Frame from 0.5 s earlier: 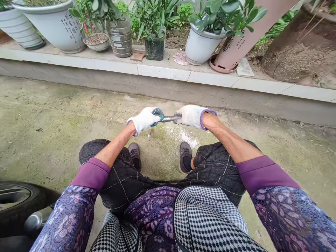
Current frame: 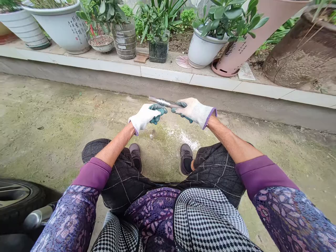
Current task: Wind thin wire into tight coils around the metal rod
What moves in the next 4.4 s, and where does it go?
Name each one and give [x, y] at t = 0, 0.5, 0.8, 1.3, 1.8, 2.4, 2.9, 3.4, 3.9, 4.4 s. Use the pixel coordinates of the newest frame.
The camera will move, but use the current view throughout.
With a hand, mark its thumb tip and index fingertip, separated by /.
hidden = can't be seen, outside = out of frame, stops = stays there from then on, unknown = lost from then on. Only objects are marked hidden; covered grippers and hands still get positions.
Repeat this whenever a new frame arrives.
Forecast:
metal rod with wire coil: [174, 106] [172, 105] [173, 111] [172, 114] [173, 114] [174, 100] [175, 101] [178, 106] [179, 100] [175, 101]
short stick spool of thin wire: [152, 135] [152, 130] [152, 134] [152, 133] [159, 139] [153, 137] [155, 137] [156, 134] [159, 132] [155, 130]
left hand: [164, 114]/[165, 113] [162, 113]/[165, 113] [163, 112]/[160, 116] [163, 116]/[167, 111] [165, 119]/[169, 115] [168, 104]/[170, 106] [167, 104]/[166, 105] [172, 109]/[169, 108] [172, 104]/[171, 105] [170, 105]/[171, 108]
right hand: [173, 112]/[175, 113] [171, 111]/[173, 111] [169, 114]/[170, 116] [167, 115]/[166, 121] [169, 115]/[171, 120] [175, 105]/[173, 102] [172, 103]/[174, 107] [173, 106]/[173, 112] [178, 106]/[177, 104] [169, 100]/[173, 106]

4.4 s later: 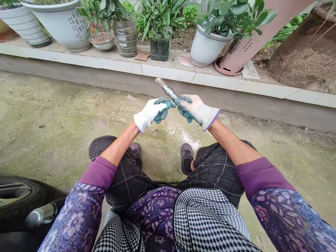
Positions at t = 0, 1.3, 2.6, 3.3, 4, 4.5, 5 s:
metal rod with wire coil: [178, 101] [182, 114] [182, 121] [177, 107] [179, 107] [181, 108] [182, 123]
short stick spool of thin wire: [157, 130] [154, 135] [159, 139] [155, 136] [157, 134] stops
left hand: [172, 105]/[173, 108] [170, 118]/[174, 118] [167, 122]/[170, 125] [166, 114]/[171, 114] [165, 124]/[168, 126] [167, 115]/[171, 115] [167, 121]/[168, 123]
right hand: [172, 99]/[176, 105] [179, 117]/[181, 119] unknown

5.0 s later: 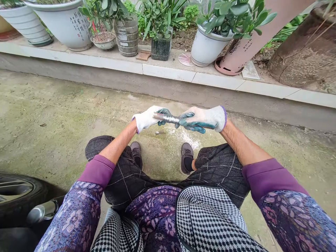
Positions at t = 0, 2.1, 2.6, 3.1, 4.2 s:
metal rod with wire coil: [182, 122] [181, 129] [181, 118] [181, 105] [159, 118]
short stick spool of thin wire: [159, 132] [162, 137] [162, 136] [163, 138] [171, 139]
left hand: [167, 120]/[168, 122] [166, 123]/[169, 124] [167, 117]/[169, 118] [167, 117]/[171, 115] [167, 97]/[166, 106]
right hand: [178, 127]/[177, 128] [177, 133]/[183, 133] unknown

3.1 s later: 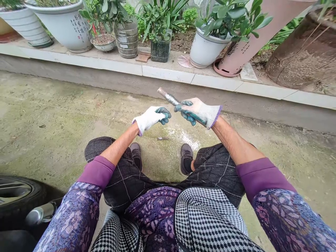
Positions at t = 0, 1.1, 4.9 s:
metal rod with wire coil: [180, 106] [158, 118] [151, 115]
short stick spool of thin wire: [162, 139] [170, 140] [168, 139]
left hand: [166, 118]/[170, 116] [166, 97]/[165, 106] [156, 116]/[157, 112]
right hand: [172, 108]/[175, 111] [155, 125]/[158, 118] [158, 112]/[163, 115]

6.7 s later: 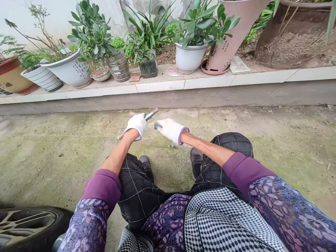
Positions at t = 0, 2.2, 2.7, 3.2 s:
metal rod with wire coil: [139, 123] hidden [141, 127] [147, 132]
right hand: [157, 127]/[157, 129] [161, 130]/[160, 133] [164, 132]/[165, 134] [166, 123]/[163, 126]

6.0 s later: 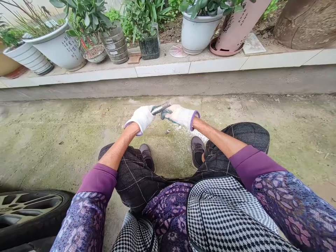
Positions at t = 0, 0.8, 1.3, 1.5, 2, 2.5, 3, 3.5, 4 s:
metal rod with wire coil: [148, 115] [145, 120] [147, 122] [144, 120] [143, 115] [148, 123] [149, 118] [143, 117] [148, 125]
short stick spool of thin wire: [168, 132] [186, 129] [171, 134] [172, 136] [175, 140] [180, 131] [165, 140] [168, 136] [170, 132]
left hand: [155, 112]/[155, 114] [152, 122]/[152, 123] [154, 123]/[154, 124] [151, 119]/[150, 121] [149, 115]/[149, 114] [154, 125]/[155, 125] [159, 122]/[159, 123] [149, 117]/[149, 116] [153, 125]/[155, 126]
right hand: [164, 117]/[162, 119] [171, 113]/[171, 114] [167, 120]/[165, 123] [162, 125]/[162, 128] [163, 124]/[165, 123] [170, 119]/[168, 120] [164, 118]/[161, 120] [164, 124]/[164, 126] [169, 120]/[167, 122]

